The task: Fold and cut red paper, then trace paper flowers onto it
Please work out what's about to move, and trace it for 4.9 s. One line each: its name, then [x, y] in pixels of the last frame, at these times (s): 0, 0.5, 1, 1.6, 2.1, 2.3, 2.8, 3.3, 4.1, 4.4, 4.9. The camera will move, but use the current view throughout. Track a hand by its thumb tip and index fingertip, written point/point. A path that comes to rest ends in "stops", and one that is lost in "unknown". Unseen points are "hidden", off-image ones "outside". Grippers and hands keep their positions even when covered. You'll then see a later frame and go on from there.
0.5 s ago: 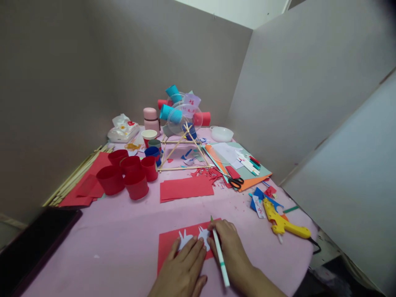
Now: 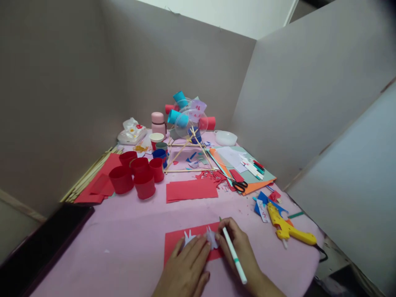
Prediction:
white marker with green tip: [233, 252] [226, 242] [204, 238] stops
black-handled scissors: [236, 184] [236, 184] [236, 184] [236, 184] [235, 182] [234, 181] [235, 182] [229, 185] [209, 222] stops
small white paper butterfly cutout: [212, 238] [197, 214] [200, 216] [197, 206] [193, 206] [193, 207] [191, 206] [187, 204] [177, 200] stops
left hand: [203, 269]/[212, 246] [200, 214]/[197, 220] [203, 216]/[198, 221] [201, 205]/[201, 212] [197, 206]/[197, 214] [197, 206]/[197, 215] [195, 204]/[194, 211] [190, 204]/[190, 210] [180, 198]/[180, 206] stops
right hand: [217, 234]/[219, 233] [215, 227]/[212, 227] [201, 211]/[204, 215] [207, 203]/[208, 213] [238, 185]/[234, 183] [239, 185]/[233, 184] [240, 187]/[235, 180] [232, 185]/[226, 183] [208, 241]/[204, 234] stops

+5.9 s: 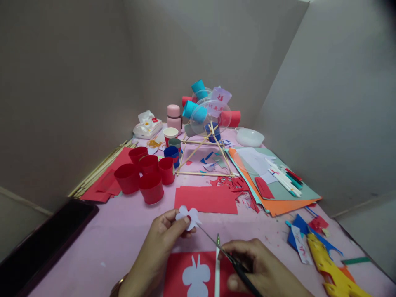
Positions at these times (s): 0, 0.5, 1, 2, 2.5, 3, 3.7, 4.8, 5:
black-handled scissors: [230, 257] [230, 256] [230, 257] [233, 257] [235, 263] stops
left hand: [194, 216]/[193, 225] [194, 217]/[193, 227] [194, 217]/[193, 228] [191, 216]/[191, 226] [196, 223]/[193, 233] stops
right hand: [224, 291]/[216, 276] [223, 289]/[218, 275] [223, 289]/[218, 277] [231, 294]/[221, 272] outside/[222, 282] outside/[223, 282] outside/[223, 281] outside/[224, 285] outside/[223, 286]

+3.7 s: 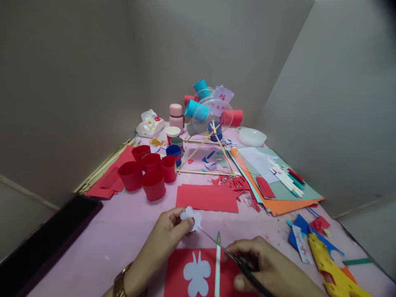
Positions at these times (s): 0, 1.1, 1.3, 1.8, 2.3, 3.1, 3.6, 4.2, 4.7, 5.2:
black-handled scissors: [234, 258] [234, 258] [234, 258] [235, 258] [241, 232] [242, 220] [242, 224] [240, 223] [239, 226] [273, 195]
small white paper butterfly cutout: [192, 218] [192, 218] [192, 218] [192, 219] [190, 212] [201, 208] [224, 233] [219, 235] [219, 241] [207, 222]
left hand: [196, 219]/[194, 228] [198, 218]/[194, 229] [198, 219]/[194, 230] [198, 218]/[194, 229] [195, 211]/[193, 222] [199, 212]/[202, 222] [222, 235]/[219, 224] [220, 236]/[207, 235] [223, 237]/[214, 248] [210, 223]/[203, 232]
right hand: [231, 293]/[223, 276] [231, 293]/[224, 280] [230, 295]/[223, 281] [229, 294]/[223, 280] [234, 243]/[229, 229] [227, 228]/[229, 210] [227, 240]/[227, 216] [224, 237]/[229, 218] [224, 239]/[225, 218] [270, 203]/[270, 192]

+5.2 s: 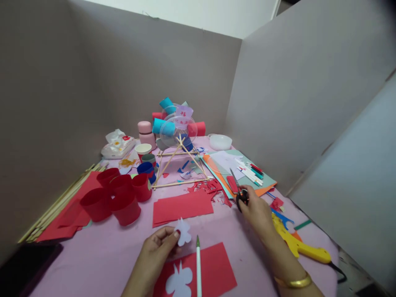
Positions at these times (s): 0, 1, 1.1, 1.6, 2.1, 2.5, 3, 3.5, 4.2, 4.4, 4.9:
white marker with green tip: [199, 270] [199, 270] [199, 270] [199, 270] [199, 270] [199, 270] [199, 270] [199, 270] [199, 270] [199, 270] [203, 286]
small white paper butterfly cutout: [183, 232] [185, 236] [184, 235] [188, 244] [196, 257] [194, 255] [192, 254] [191, 248] [191, 250] [191, 250] [185, 243]
left hand: [186, 231]/[181, 242] [184, 234]/[183, 243] [184, 235]/[184, 243] [187, 244]/[185, 253] [193, 254]/[190, 267] [193, 250]/[191, 263] [192, 248]/[189, 261] [192, 244]/[186, 257] [194, 247]/[187, 257] [193, 246]/[186, 256] [185, 242]/[182, 249]
right hand: [239, 199]/[238, 189] [247, 196]/[242, 192] [246, 196]/[241, 193] [191, 241]/[191, 238] [198, 227]/[201, 237] [193, 236]/[196, 249] [192, 246]/[198, 250] [192, 245]/[197, 247] [193, 243]/[197, 248] [197, 236]/[199, 248] [213, 271]/[208, 280]

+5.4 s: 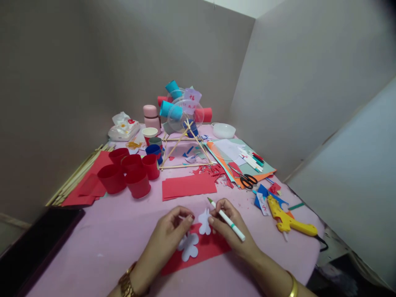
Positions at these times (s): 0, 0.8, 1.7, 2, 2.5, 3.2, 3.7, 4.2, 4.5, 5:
white marker with green tip: [227, 219] [219, 232] [206, 265] [212, 260] [204, 271] [205, 269] [210, 268] [222, 253] [221, 270] [219, 271]
small white paper butterfly cutout: [205, 223] [200, 236] [190, 243] [189, 245] stops
large white paper butterfly cutout: [189, 246] [156, 224] [145, 232] stops
left hand: [195, 220]/[193, 223] [161, 226]/[164, 214] [183, 273]/[190, 254] [182, 277]/[188, 256] [178, 278]/[186, 257] [178, 281]/[186, 254] [181, 249]/[191, 249] [185, 246]/[191, 249] [184, 247]/[189, 249] [185, 245]/[192, 246]
right hand: [209, 218]/[217, 214] [205, 232]/[209, 228] [198, 262]/[195, 265] [203, 258]/[199, 263] [192, 274]/[191, 268] [193, 275]/[190, 267] [196, 266]/[192, 265] [199, 245]/[202, 254] [200, 263]/[201, 269] [200, 261]/[197, 269]

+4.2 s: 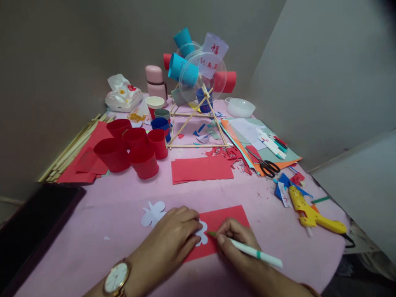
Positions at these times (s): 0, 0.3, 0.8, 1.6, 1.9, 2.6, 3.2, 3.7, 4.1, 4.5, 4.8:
white marker with green tip: [246, 249] [243, 266] [240, 266] [240, 269] [241, 269] [244, 269] [246, 265] [246, 262] [245, 261] [242, 262] [240, 259]
right hand: [217, 236]/[219, 245] [217, 253]/[218, 260] [217, 251]/[214, 259] [218, 252]/[212, 260] [219, 253]/[213, 260] [222, 255]/[216, 261] [223, 251]/[222, 258] [222, 245]/[221, 252] [220, 243]/[220, 250] [219, 243]/[217, 250] [217, 240]/[215, 247]

